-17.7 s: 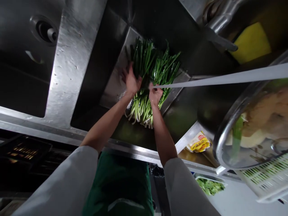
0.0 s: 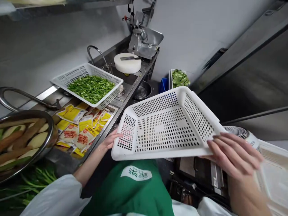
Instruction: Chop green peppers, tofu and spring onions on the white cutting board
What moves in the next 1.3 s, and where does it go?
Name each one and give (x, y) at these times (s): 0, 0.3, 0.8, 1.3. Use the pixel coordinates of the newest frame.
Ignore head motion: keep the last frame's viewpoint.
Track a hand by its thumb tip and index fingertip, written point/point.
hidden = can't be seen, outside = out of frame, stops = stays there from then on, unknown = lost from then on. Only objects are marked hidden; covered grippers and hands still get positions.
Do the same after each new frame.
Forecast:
empty white plastic basket: (164, 127) (146, 118) (142, 130) (138, 105)
left hand: (124, 135)/(126, 128) (118, 131)/(118, 124) (117, 125)/(120, 116) (109, 106)/(110, 98)
right hand: (203, 147)/(202, 148) (180, 123)/(190, 117) (164, 141)/(167, 140) (160, 116)/(162, 114)

